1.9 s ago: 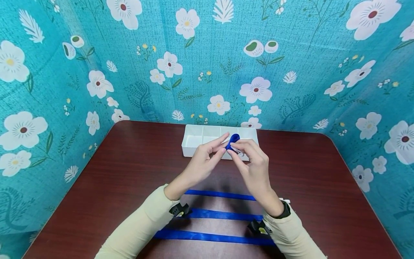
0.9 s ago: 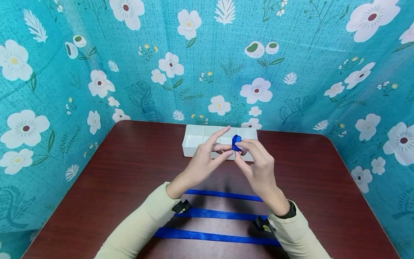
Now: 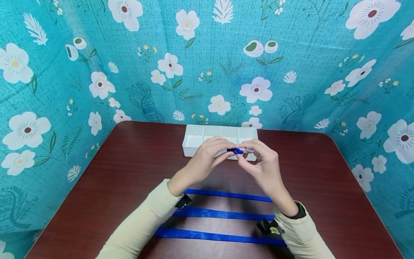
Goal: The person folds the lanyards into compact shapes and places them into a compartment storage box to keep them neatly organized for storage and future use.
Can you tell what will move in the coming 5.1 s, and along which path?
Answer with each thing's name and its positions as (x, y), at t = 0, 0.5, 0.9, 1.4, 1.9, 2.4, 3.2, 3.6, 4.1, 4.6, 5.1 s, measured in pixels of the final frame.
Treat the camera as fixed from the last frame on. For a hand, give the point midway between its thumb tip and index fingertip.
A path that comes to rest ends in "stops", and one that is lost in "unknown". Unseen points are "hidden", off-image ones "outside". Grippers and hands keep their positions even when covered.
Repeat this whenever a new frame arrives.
blue lanyard with white clip: (237, 151) (236, 149) (235, 149) (235, 150) (237, 149) (245, 147) (249, 148) (250, 146) (250, 145) (250, 143) (253, 142)
left hand: (240, 151) (237, 151) (237, 152) (237, 153) (237, 148) (220, 139) (190, 130) stops
right hand: (241, 152) (242, 148) (241, 146) (239, 145) (243, 143) (248, 141) (254, 142) (254, 140) (253, 138) (254, 136) (257, 136)

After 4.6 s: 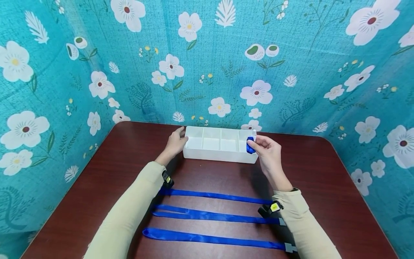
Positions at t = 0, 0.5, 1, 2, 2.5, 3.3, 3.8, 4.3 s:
blue lanyard with white clip: (250, 145) (253, 145) (254, 143) (251, 141) (247, 144) (243, 144) stops
right hand: (254, 139) (257, 138) (258, 137) (255, 137) (251, 140) (249, 144) stops

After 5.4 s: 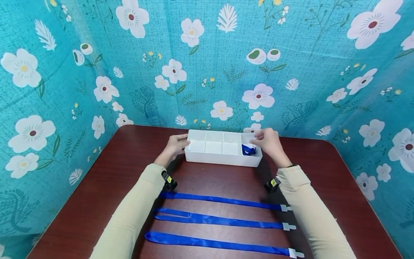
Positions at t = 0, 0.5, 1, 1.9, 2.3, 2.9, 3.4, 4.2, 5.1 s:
left hand: (192, 138) (193, 138) (191, 138) (179, 143) (178, 161) (172, 181) (167, 192) (165, 195) (165, 195)
right hand: (256, 139) (264, 146) (269, 157) (281, 185) (286, 194) (285, 202) (285, 207) stops

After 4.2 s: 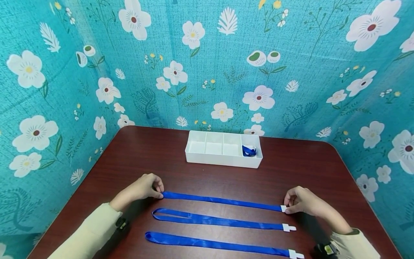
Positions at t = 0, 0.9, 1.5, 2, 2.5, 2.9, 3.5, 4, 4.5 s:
right hand: (289, 210) (287, 210) (288, 211) (287, 210) (287, 208) (287, 207) (287, 205) (288, 203) (290, 198)

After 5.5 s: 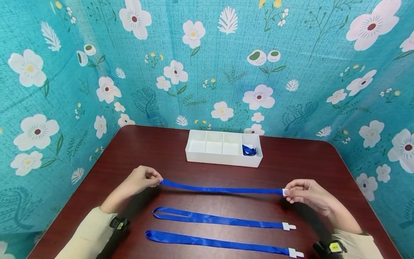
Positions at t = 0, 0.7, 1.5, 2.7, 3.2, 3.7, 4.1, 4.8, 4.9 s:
blue lanyard with white clip: (224, 191) (223, 192) (222, 193) (220, 190) (221, 182) (226, 177) (227, 176) (221, 178) (219, 178)
left hand: (164, 181) (172, 176) (187, 170) (214, 165) (222, 165) (227, 165) (228, 162) (232, 161) (232, 161)
right hand: (289, 192) (280, 187) (264, 179) (241, 169) (235, 167) (234, 165) (235, 163) stops

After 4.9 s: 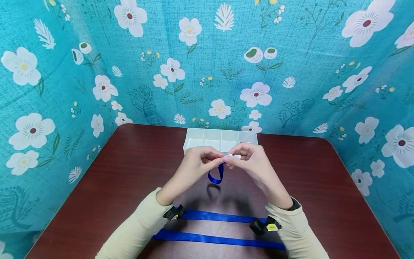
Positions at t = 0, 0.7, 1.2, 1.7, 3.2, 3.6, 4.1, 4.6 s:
blue lanyard with white clip: (217, 176) (220, 168) (223, 163) (230, 161) (237, 161) (237, 161) (235, 160) (234, 159)
left hand: (229, 159) (225, 171) (227, 181) (223, 182) (204, 170) (204, 169) (202, 163) (201, 160)
right hand: (230, 157) (238, 155) (244, 148) (258, 145) (277, 152) (277, 153) (275, 156) (273, 155)

